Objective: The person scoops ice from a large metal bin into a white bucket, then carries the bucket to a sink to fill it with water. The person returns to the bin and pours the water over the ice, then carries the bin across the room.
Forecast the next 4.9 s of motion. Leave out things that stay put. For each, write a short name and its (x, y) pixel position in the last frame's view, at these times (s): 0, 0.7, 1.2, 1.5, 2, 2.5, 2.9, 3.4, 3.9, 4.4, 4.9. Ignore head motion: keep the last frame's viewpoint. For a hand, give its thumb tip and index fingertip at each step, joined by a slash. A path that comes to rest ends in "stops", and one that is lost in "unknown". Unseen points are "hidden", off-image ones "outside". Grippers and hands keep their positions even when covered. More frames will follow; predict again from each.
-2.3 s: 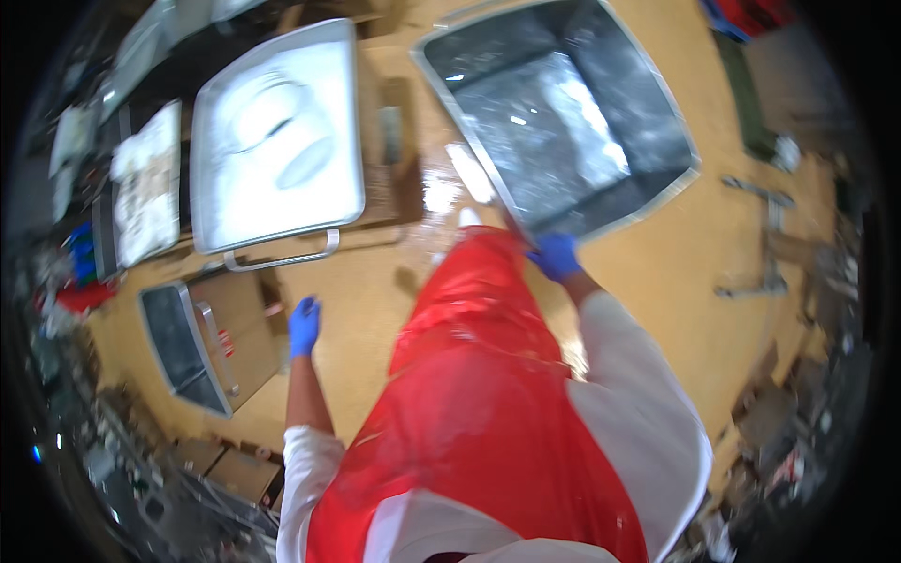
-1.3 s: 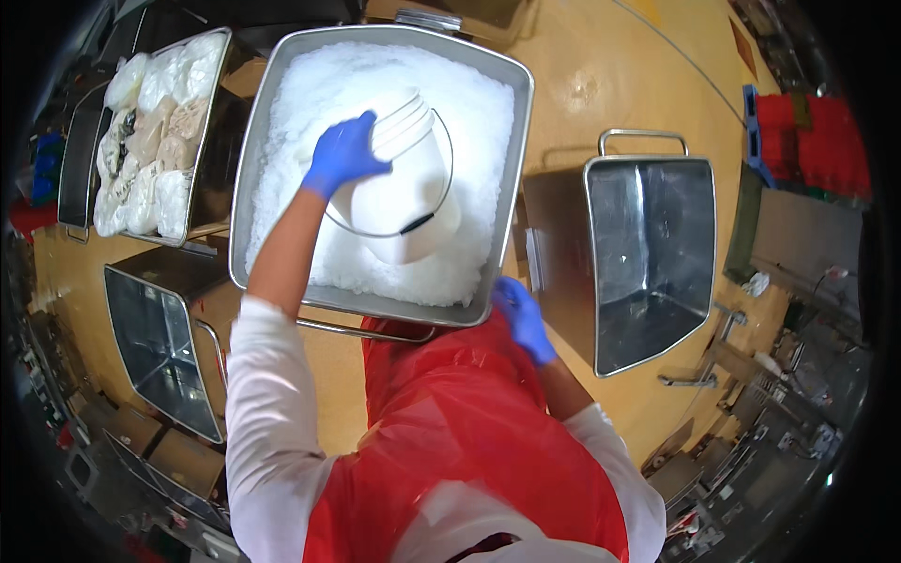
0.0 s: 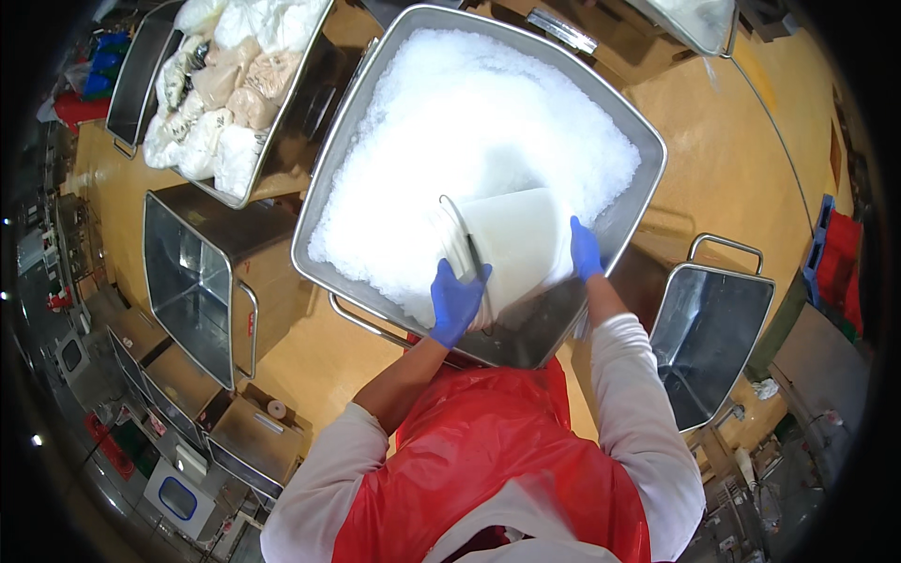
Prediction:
white plastic bucket: (504, 251) (685, 387) (678, 437) (713, 436) (503, 74) (403, 182) (501, 237) (698, 388) (669, 452) (747, 319) (495, 176)
left hand: (488, 266)/(458, 273) (679, 465)/(682, 455) (673, 404)/(662, 370) (696, 403)/(685, 373) (460, 92)/(441, 87) (407, 229)/(393, 238) (518, 265)/(478, 247) (689, 476)/(711, 446) (661, 413)/(651, 386) (681, 316)/(662, 270) (485, 216)/(472, 226)
right hand: (567, 220)/(568, 225) (652, 411)/(650, 389) (667, 478)/(672, 482) (721, 486)/(731, 489) (594, 91)/(629, 73) (468, 129)/(492, 124) (593, 225)/(577, 224) (681, 428)/(679, 407) (667, 490)/(671, 494) (772, 413)/(798, 404) (543, 147)/(565, 134)

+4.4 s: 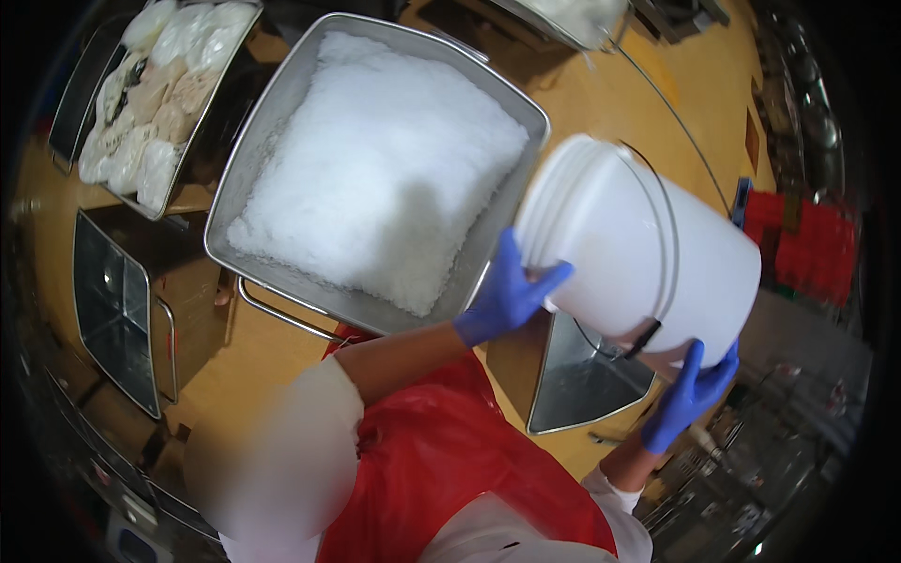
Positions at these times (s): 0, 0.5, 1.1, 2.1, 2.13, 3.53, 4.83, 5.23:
white plastic bucket: (636, 256) (410, 191) (401, 233) (632, 425) (640, 421) (370, 215) (654, 346) (363, 136)
stainless steel wheeled bin with water: (580, 377) (580, 377) (580, 377) (580, 377) (580, 377) (580, 377) (580, 377) (586, 311)
left hand: (564, 268)/(538, 232) (376, 222)/(367, 234) (412, 258)/(374, 265) (616, 396)/(603, 373) (621, 394)/(609, 371) (356, 225)/(329, 235) (643, 355)/(651, 321) (414, 253)/(427, 221)
right hand: (699, 345)/(729, 331) (425, 149)/(446, 137) (494, 221)/(482, 229) (662, 454)/(669, 459) (668, 452)/(677, 458) (437, 162)/(439, 169) (658, 465)/(673, 459) (536, 401)/(535, 410)

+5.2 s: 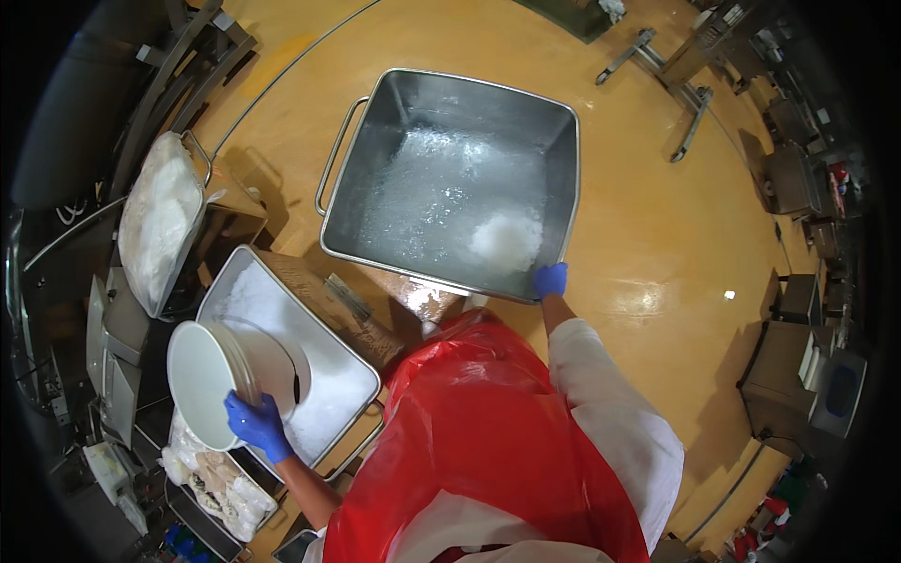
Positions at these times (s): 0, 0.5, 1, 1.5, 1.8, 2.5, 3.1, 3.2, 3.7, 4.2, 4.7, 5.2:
white plastic bucket: (237, 380) (260, 375) (260, 375) (260, 375) (260, 375) (260, 375) (260, 375) (260, 375) (260, 375) hidden hidden hidden
stainless steel wheeled bin with water: (453, 186) (465, 201) (505, 188) (520, 147) (512, 115) (479, 43) (429, 6) (421, 3) outside outside outside outside
left hand: (259, 398)/(232, 392) (350, 285)/(327, 277) (488, 321)/(485, 313) (446, 219)/(442, 211) (470, 186)/(460, 184) (469, 98)/(461, 97) (425, 45)/(418, 46) (414, 35)/(408, 37) (370, 3)/(365, 7) outside outside outside
right hand: (541, 266)/(556, 266) (573, 250)/(580, 257) (600, 154)/(609, 146) (542, 226)/(551, 218) (555, 173)/(563, 166) (534, 77)/(540, 70) (480, 19)/(481, 15) (468, 11)/(469, 7) outside outside outside outside

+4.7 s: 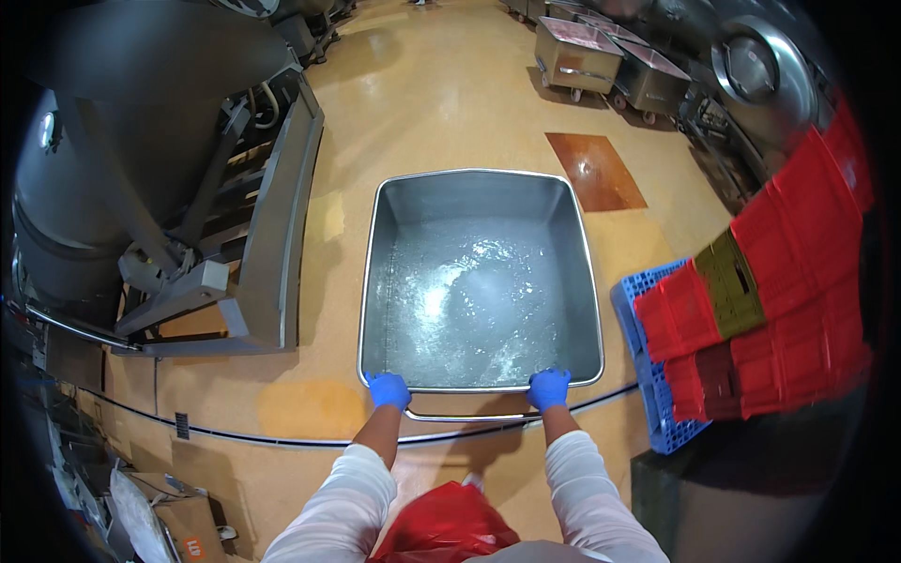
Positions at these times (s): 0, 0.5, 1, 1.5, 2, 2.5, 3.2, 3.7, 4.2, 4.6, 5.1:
stainless steel wheeled bin with water: (479, 284) (464, 167) (472, 100) (471, 65) (472, 41) (476, 26) (479, 9) (479, 3) outside outside outside
left hand: (404, 394)/(396, 388) (412, 251)/(408, 250) (418, 154)/(412, 147) (438, 103)/(434, 95) (447, 67)/(444, 62) (448, 45)/(447, 41) (460, 21)/(459, 20) (465, 12)/(463, 11) (463, 4)/(462, 4) (461, 0)/outside outside
right hand: (531, 390)/(535, 386) (513, 242)/(535, 232) (494, 146)/(510, 147) (492, 93)/(505, 96) (491, 60)/(501, 64) (488, 37)/(496, 42) (490, 18)/(496, 21) (491, 9)/(496, 11) (486, 1)/(490, 4) outside outside

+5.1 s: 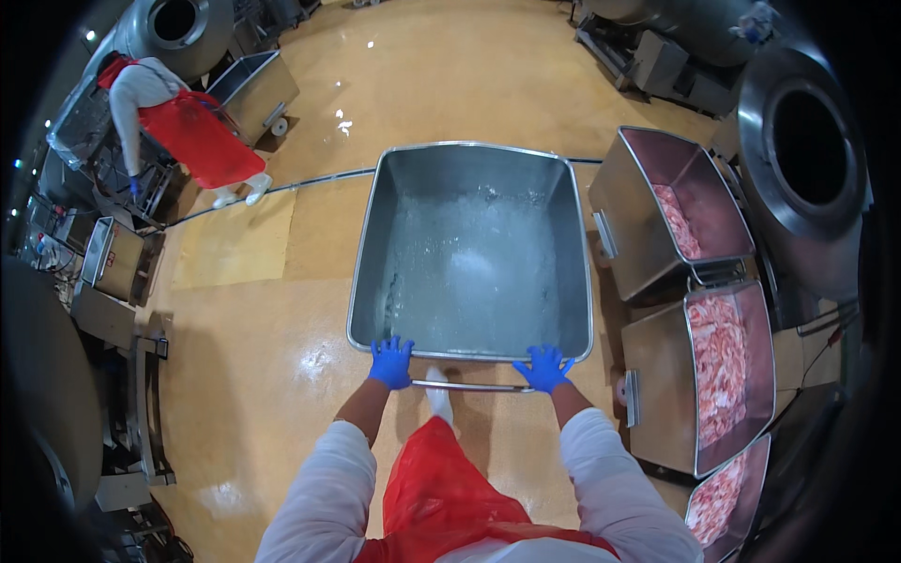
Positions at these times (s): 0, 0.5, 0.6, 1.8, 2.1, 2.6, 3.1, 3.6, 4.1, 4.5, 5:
stainless steel wheeled bin with water: (472, 255) (480, 129) (485, 107) (482, 16) (474, 5) outside outside outside outside outside outside
left hand: (409, 380)/(410, 343) (426, 212)/(428, 187) (431, 177)/(432, 156) (455, 41)/(455, 36) (454, 26)/(453, 23) (456, 8)/(456, 6) outside outside outside outside outside
right hand: (514, 367)/(529, 352) (515, 198)/(530, 196) (512, 164)/(526, 163) (500, 33)/(507, 35) (493, 19)/(500, 22) (490, 7)/(495, 9) outside outside outside outside outside

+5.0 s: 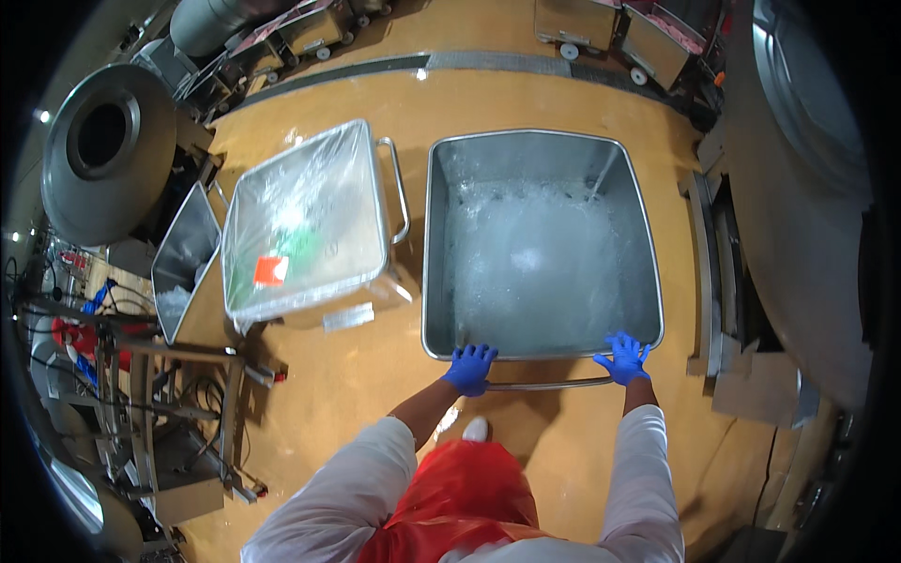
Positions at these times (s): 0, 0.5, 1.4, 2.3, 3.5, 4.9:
stainless steel wheeled bin with water: (539, 248) (506, 112) (439, 20) outside outside outside
left hand: (488, 385)/(494, 351) (486, 210)/(483, 186) (430, 61)/(429, 53) (404, 18)/(405, 15) outside outside
right hand: (594, 360)/(609, 340) (566, 174)/(576, 166) (482, 40)/(491, 39) (445, 4)/(453, 6) outside outside

